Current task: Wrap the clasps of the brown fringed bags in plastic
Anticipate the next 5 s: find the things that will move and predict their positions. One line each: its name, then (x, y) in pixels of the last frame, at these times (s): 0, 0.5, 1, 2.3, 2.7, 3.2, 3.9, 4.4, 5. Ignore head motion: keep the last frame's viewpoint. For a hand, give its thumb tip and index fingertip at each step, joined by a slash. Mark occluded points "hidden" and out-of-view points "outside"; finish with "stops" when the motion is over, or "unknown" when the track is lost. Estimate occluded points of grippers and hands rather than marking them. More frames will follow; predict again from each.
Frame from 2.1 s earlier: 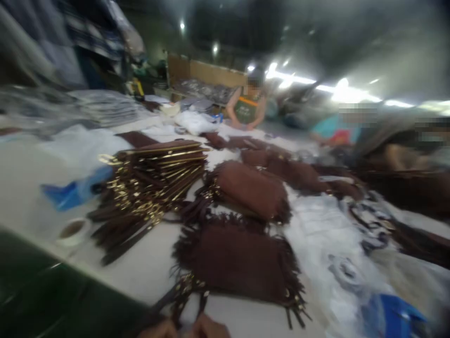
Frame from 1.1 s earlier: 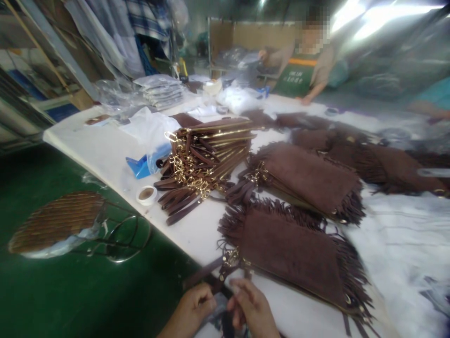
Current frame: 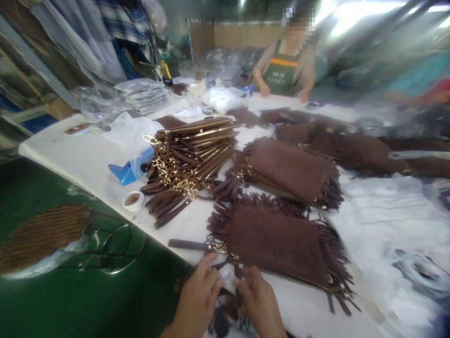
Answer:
small clear plastic sleeve: (225, 275) (225, 293) (220, 290) (222, 279) (224, 282) (221, 281) (211, 288) stops
left hand: (220, 280)/(222, 285) (226, 285)/(222, 297) (214, 290)/(217, 295) (215, 277)/(215, 290) (219, 279)/(216, 291) (217, 276)/(214, 291) (205, 282)/(204, 294) (208, 284)/(204, 296) (209, 283)/(203, 299)
right hand: (241, 281)/(242, 278) (233, 270)/(232, 286) (227, 265)/(223, 279) (231, 275)/(226, 277) (226, 270)/(225, 276) (227, 266)/(228, 279) (226, 266)/(229, 276) stops

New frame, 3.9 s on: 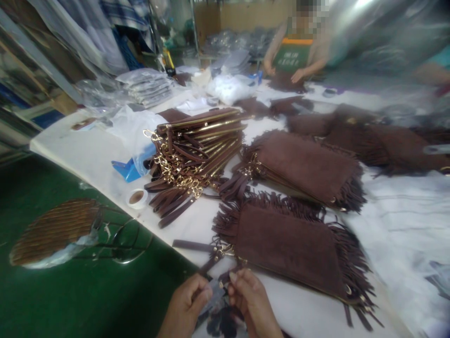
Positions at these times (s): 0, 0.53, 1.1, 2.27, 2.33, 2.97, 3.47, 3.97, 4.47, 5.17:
small clear plastic sleeve: (217, 295) (218, 296) (219, 297) (222, 295) (222, 295) (227, 290) (235, 288) (242, 293) (241, 289) (244, 286)
left hand: (210, 288)/(210, 300) (213, 291)/(210, 302) (215, 291)/(208, 305) (219, 283)/(216, 298) (219, 283)/(216, 297) (228, 279)/(226, 290) (238, 268)/(236, 288) (240, 269)/(239, 275) (241, 264)/(240, 267) (245, 260)/(243, 267)
right hand: (233, 273)/(236, 283) (233, 272)/(234, 280) (233, 272)/(235, 281) (235, 274)/(236, 286) (235, 274)/(237, 287) (237, 276)/(235, 290) (246, 278)/(243, 293) (251, 271)/(249, 283) (252, 268)/(247, 277) (251, 264)/(248, 276)

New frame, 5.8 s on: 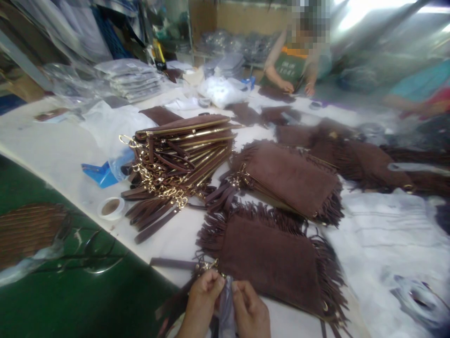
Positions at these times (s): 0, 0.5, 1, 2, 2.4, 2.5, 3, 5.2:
brown fringed bag: (270, 259) (269, 257) (271, 259) (270, 259) (271, 260) (270, 260) (270, 259) (275, 251)
left hand: (226, 277)/(221, 290) (224, 276)/(227, 285) (223, 275)/(223, 287) (226, 272)/(220, 291) (228, 272)/(227, 298) stops
right hand: (234, 286)/(231, 297) (236, 288)/(233, 282) (235, 288)/(232, 292) (233, 286)/(231, 299) (238, 284)/(232, 291) (237, 284)/(233, 294) (235, 284)/(232, 289) outside

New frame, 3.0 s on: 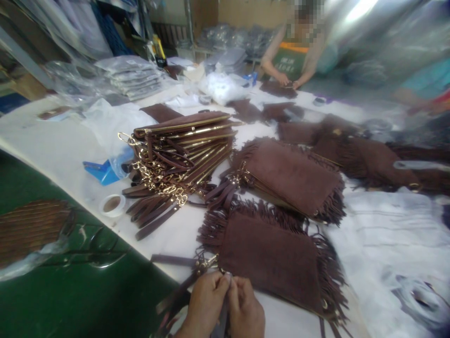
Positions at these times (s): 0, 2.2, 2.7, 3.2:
brown fringed bag: (269, 257) (275, 249) (275, 249) (270, 264)
right hand: (233, 281)/(231, 286) outside outside (245, 304)/(241, 305)

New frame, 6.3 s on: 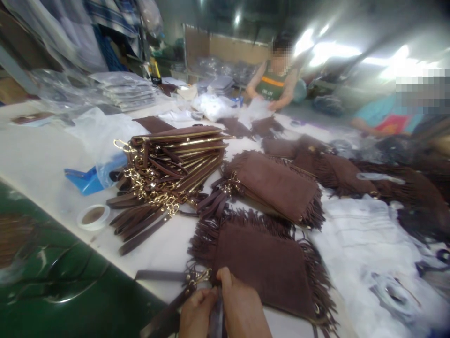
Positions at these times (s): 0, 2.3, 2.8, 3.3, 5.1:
brown fringed bag: (262, 268) (262, 271) (264, 273) (266, 272) (261, 248)
small clear plastic sleeve: (217, 315) outside outside outside (235, 297)
left hand: (219, 288)/(218, 298) (226, 311)/(224, 314) (226, 313)/(228, 317) (233, 311)/(228, 318) unknown
right hand: (234, 295)/(219, 284) (230, 322)/(223, 311) (228, 323)/(226, 314) (229, 326)/(224, 314) outside

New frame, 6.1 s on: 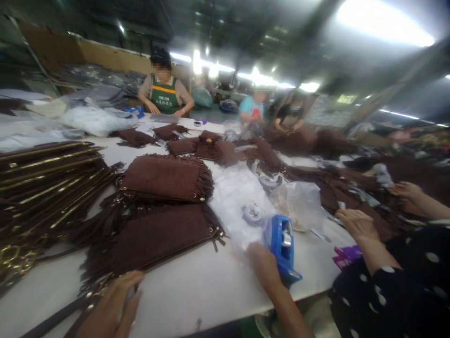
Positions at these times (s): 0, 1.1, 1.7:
small clear plastic sleeve: (247, 242) (255, 263) (242, 293)
right hand: (254, 251)/(251, 255) (260, 289)/(255, 296) (257, 291)/(258, 296)

